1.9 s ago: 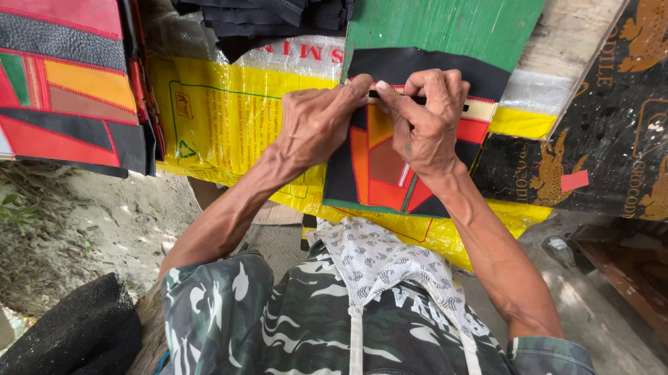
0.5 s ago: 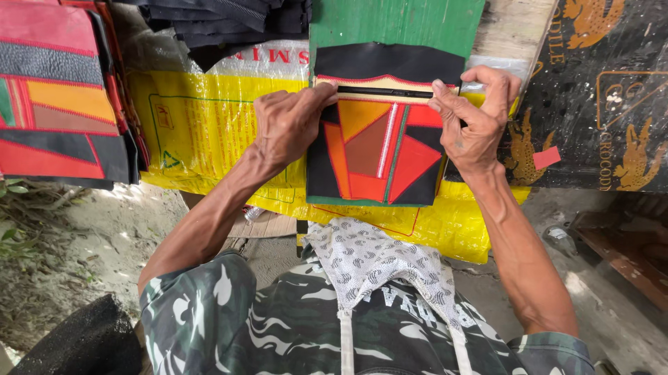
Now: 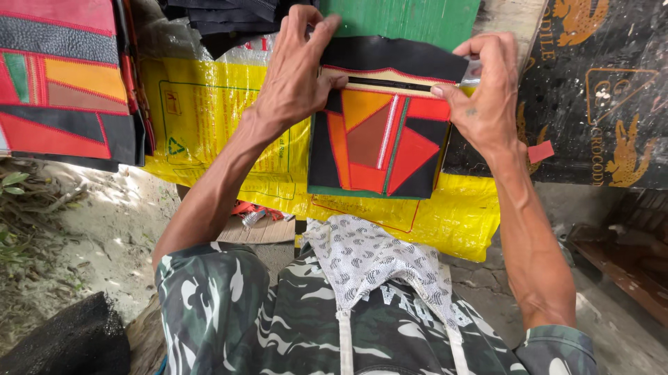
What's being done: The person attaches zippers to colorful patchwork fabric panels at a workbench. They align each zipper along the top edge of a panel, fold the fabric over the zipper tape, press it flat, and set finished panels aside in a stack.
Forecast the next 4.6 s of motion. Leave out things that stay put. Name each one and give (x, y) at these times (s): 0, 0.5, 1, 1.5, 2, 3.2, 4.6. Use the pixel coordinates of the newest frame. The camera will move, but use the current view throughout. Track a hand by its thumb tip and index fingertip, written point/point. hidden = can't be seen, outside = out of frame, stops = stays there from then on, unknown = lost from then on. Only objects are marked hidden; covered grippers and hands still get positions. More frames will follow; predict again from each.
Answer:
colorful patchwork panel with black zipper: (384, 120) (451, 108) (399, 48) (401, 42) (400, 45) (401, 46) (412, 52)
left hand: (340, 80)/(333, 29) (334, 95)/(338, 71) (349, 138)/(352, 114) (416, 132)/(414, 84) (372, 115)/(354, 60) (356, 127)/(346, 95) (389, 63)/(393, 44)
right hand: (435, 91)/(463, 55) (523, 113)/(558, 82) (434, 132)/(434, 129) (426, 105)/(427, 87) (450, 107)/(448, 78) (433, 124)/(444, 95) (439, 79)/(465, 61)

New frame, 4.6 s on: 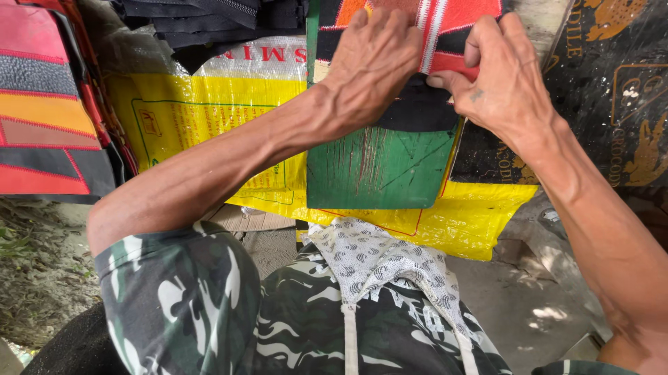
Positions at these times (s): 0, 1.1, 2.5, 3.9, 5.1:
colorful patchwork panel with black zipper: (420, 50) (409, 46) (405, 29) (409, 9) outside
left hand: (393, 62)/(398, 41) (336, 60)/(340, 37) (335, 47)/(322, 34) (343, 1)/outside outside
right hand: (449, 80)/(479, 62) (454, 79)/(470, 72) (448, 76)/(476, 64) (441, 74)/(470, 36) (531, 85)/(507, 57)

